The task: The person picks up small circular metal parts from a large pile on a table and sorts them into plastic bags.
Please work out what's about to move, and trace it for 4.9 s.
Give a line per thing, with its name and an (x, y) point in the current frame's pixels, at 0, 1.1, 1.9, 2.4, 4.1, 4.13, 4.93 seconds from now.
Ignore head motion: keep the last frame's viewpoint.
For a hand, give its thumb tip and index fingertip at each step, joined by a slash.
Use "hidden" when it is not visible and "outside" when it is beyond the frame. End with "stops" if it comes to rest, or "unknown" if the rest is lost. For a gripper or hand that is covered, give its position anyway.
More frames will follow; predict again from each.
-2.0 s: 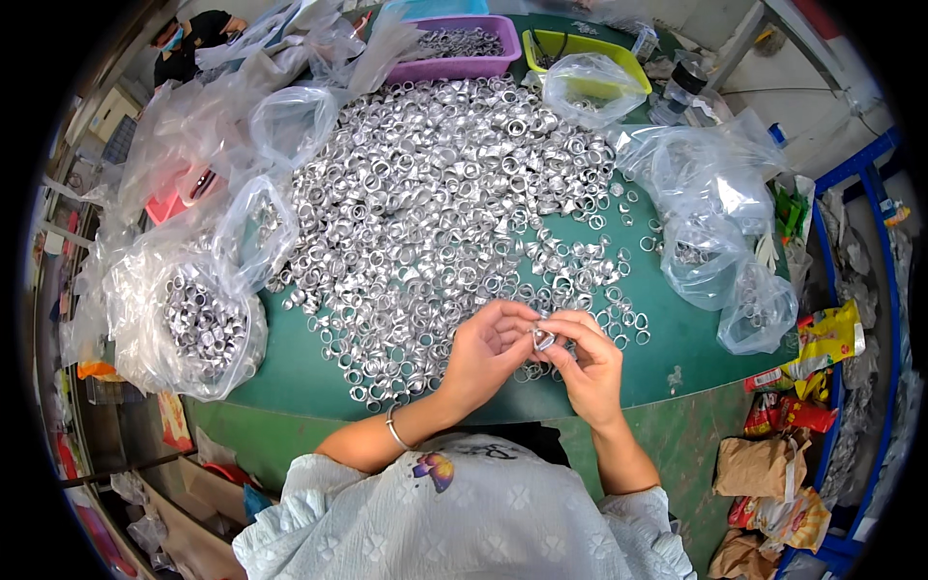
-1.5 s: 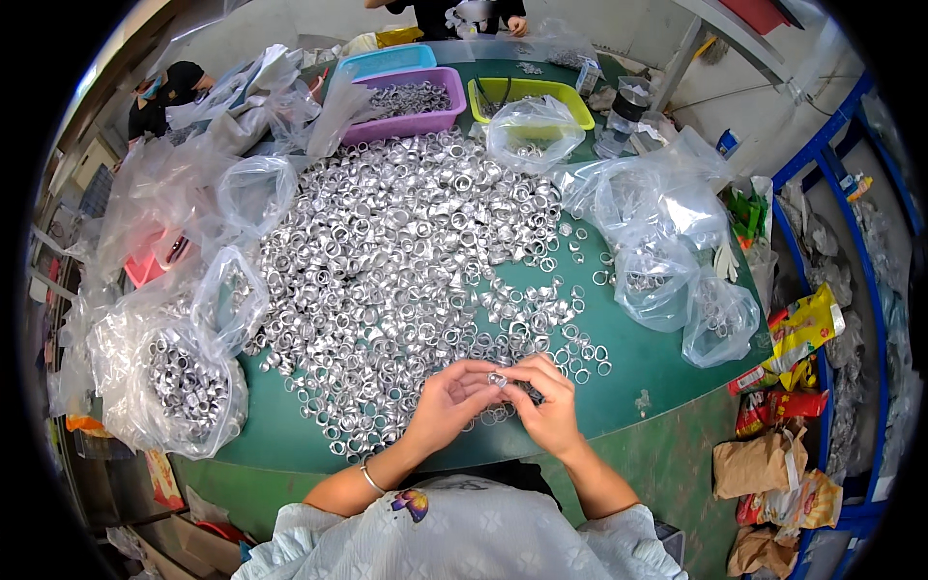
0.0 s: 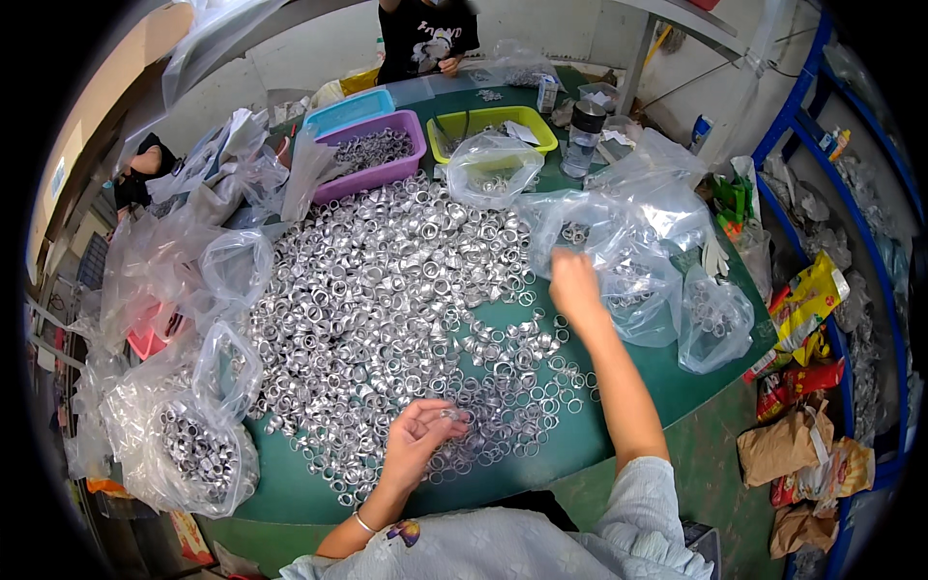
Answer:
silver metal ring: hidden (592, 280) (626, 217) hidden hidden hidden hidden
left hand: (447, 421)/(449, 405) (457, 422)/(460, 404) (450, 419)/(450, 395) (443, 398)/(463, 403) (428, 431)/(437, 403) (423, 435)/(434, 408) (424, 368)/(429, 353)
right hand: (557, 272)/(555, 260) (603, 291)/(592, 261) (606, 213)/(615, 201) (514, 371)/(506, 351) (448, 370)/(446, 361) (453, 370)/(452, 363) (477, 337)/(479, 344)

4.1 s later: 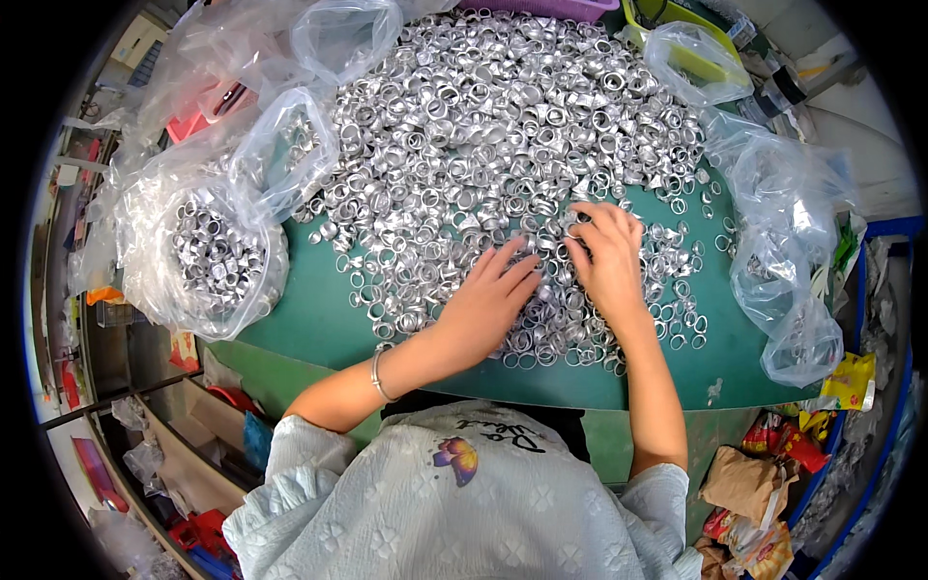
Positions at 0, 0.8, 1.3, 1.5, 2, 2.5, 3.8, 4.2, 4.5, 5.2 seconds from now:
handful of silver metal rings: hidden (613, 223) (622, 242) (657, 278) (660, 300) (662, 320) (655, 241) (710, 252) (710, 270) (709, 300)
left hand: (508, 302)/(537, 277) (544, 226)/(557, 210) (548, 227)/(569, 215) (528, 251)/(543, 232) (556, 284)/(570, 269) (561, 281)/(569, 273) (596, 210)/(610, 212) (632, 236)/(639, 227) (620, 227)/(626, 227) (600, 242)/(603, 258)
right hand: (575, 242)/(579, 234) (624, 220)/(620, 228) (614, 243)/(614, 242) (665, 271)/(657, 268) (579, 289)/(588, 281) (670, 290)/(659, 299) (647, 228)/(648, 233) (691, 232)/(680, 230) (692, 261)/(698, 256) (669, 304)/(676, 293)

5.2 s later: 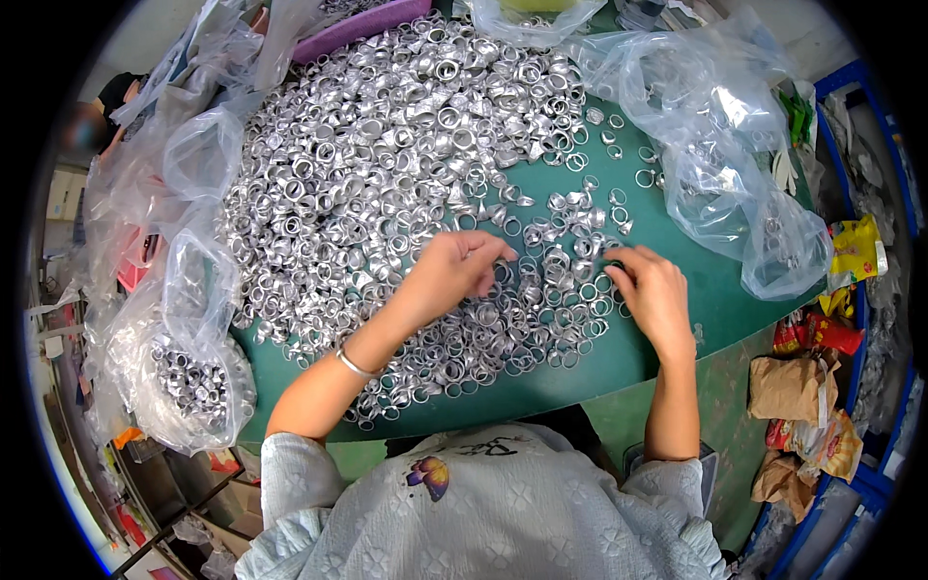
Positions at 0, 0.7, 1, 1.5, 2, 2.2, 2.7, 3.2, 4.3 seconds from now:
handful of silver metal rings: (652, 248) (661, 281) (622, 258) hidden hidden hidden hidden (446, 266) (476, 302)
left hand: (495, 243)/(507, 255) (484, 263)/(488, 249) (501, 297)/(511, 278) (425, 345)/(433, 330) (411, 293)/(410, 282) (421, 337)/(426, 321) (370, 358)/(372, 326) (343, 370)/(347, 346) (355, 359)/(366, 334)
right hand: (606, 271)/(609, 255) (643, 277)/(645, 267) (618, 266)/(630, 253) (523, 313)/(522, 285) (457, 309)/(454, 296) (476, 296)/(480, 291) (471, 290)/(471, 279) (439, 266)/(436, 263) (449, 274)/(456, 274)

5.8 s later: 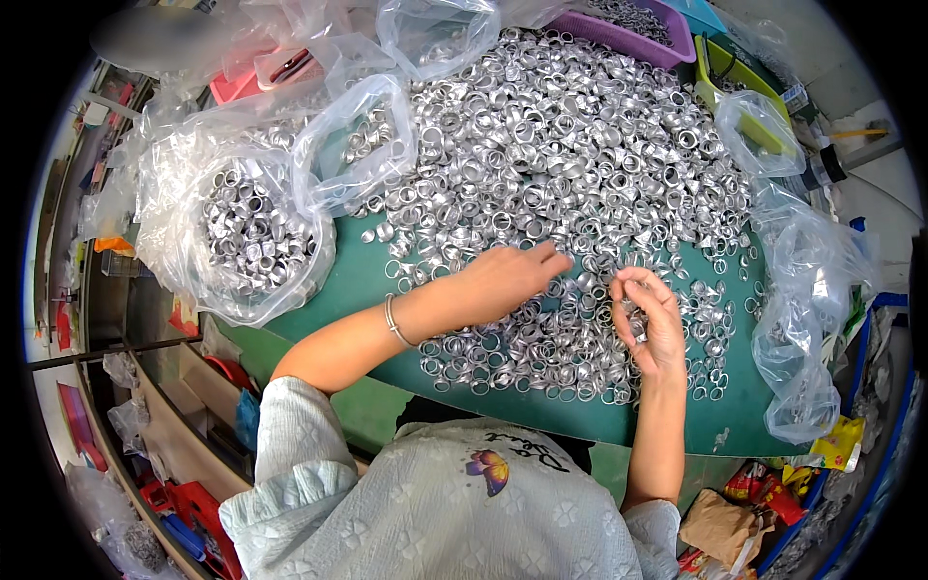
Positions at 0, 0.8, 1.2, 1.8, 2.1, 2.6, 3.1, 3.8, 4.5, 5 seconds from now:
handful of silver metal rings: (637, 322) hidden hidden (586, 288) (594, 309) (563, 288) (560, 322) (520, 397) (495, 443) (482, 445)
left hand: (538, 283)/(558, 264) (443, 290)/(455, 279) (461, 257)/(466, 245) (424, 261)/(434, 250) (424, 261)/(426, 248) (405, 278)/(403, 267) (423, 318)/(441, 305) (522, 353)/(557, 361) (509, 409)/(526, 433) (500, 415)/(510, 434)
right hand: (632, 283)/(623, 281) (548, 292)/(553, 287) (501, 270)/(515, 258) (586, 262)/(576, 258) (575, 275)/(574, 285) (578, 261)/(562, 255) (577, 283)/(560, 291) (496, 407)/(506, 387) (515, 391)/(516, 351) (613, 321)/(620, 301)

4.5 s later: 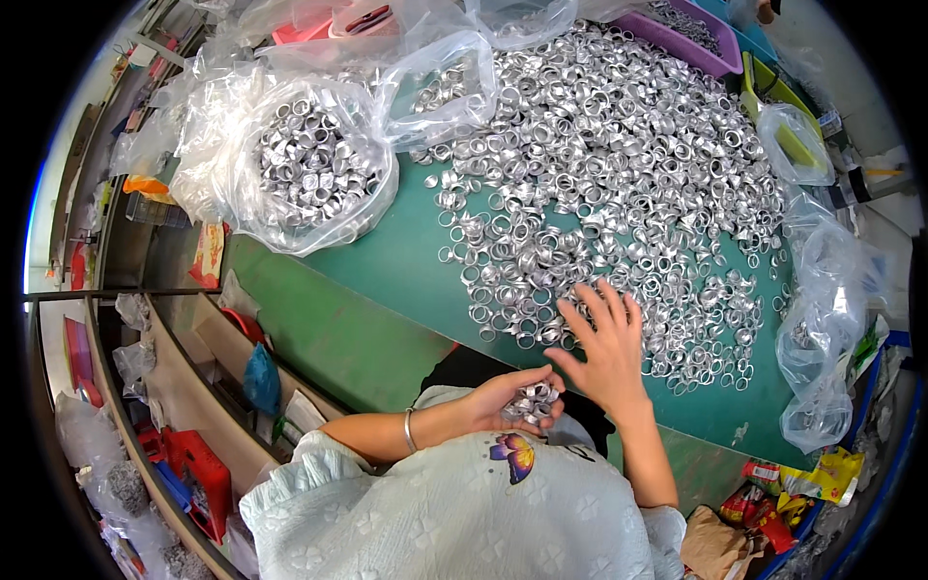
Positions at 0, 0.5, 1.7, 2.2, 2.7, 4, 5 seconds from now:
handful of silver metal rings: (531, 403) (518, 403) (552, 344) hidden hidden (724, 342) (799, 344)
left hand: (549, 369)/(564, 395) (541, 373)/(547, 394) (580, 316)/(590, 324) (627, 210)/(631, 208) (622, 189)/(623, 189) (734, 334)/(750, 288) (648, 298)/(662, 295)
right hand: (558, 350)/(565, 307) (655, 293)/(664, 274) (663, 283)/(674, 274) (697, 288)/(691, 265) (656, 242)/(665, 248) (737, 333)/(735, 308) (834, 350)/(832, 335)

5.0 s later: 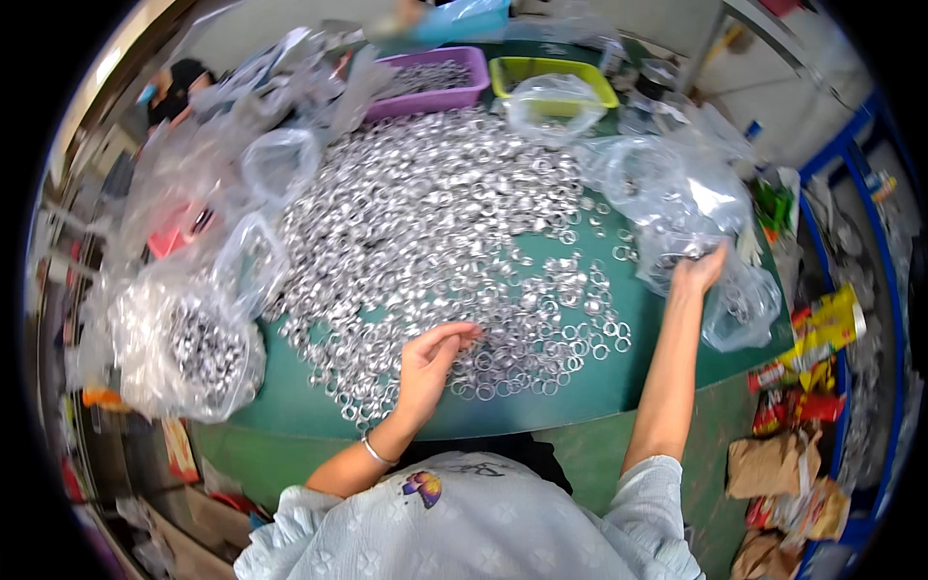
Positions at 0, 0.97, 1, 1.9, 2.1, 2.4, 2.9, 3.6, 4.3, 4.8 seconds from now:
flat-faced silver ring: hidden hidden hidden hidden hidden hidden hidden hidden (494, 290) (480, 278)
left hand: (457, 338)/(471, 328) (415, 416)/(400, 373) (413, 411)/(399, 370) (418, 345)/(417, 333) (398, 332)/(395, 321) (421, 336)/(429, 310) (489, 325)/(497, 295) (485, 359)/(499, 328) (467, 303)/(479, 279) (457, 314)/(469, 286)
right hand: (718, 241)/(709, 230) (505, 382)/(502, 345) (507, 380)/(504, 343) (562, 329)/(560, 326) (580, 333)/(581, 339) (549, 337)/(545, 317) (566, 328)/(571, 347) (539, 349)/(525, 335) (500, 307)/(502, 301) (481, 282)/(491, 280)

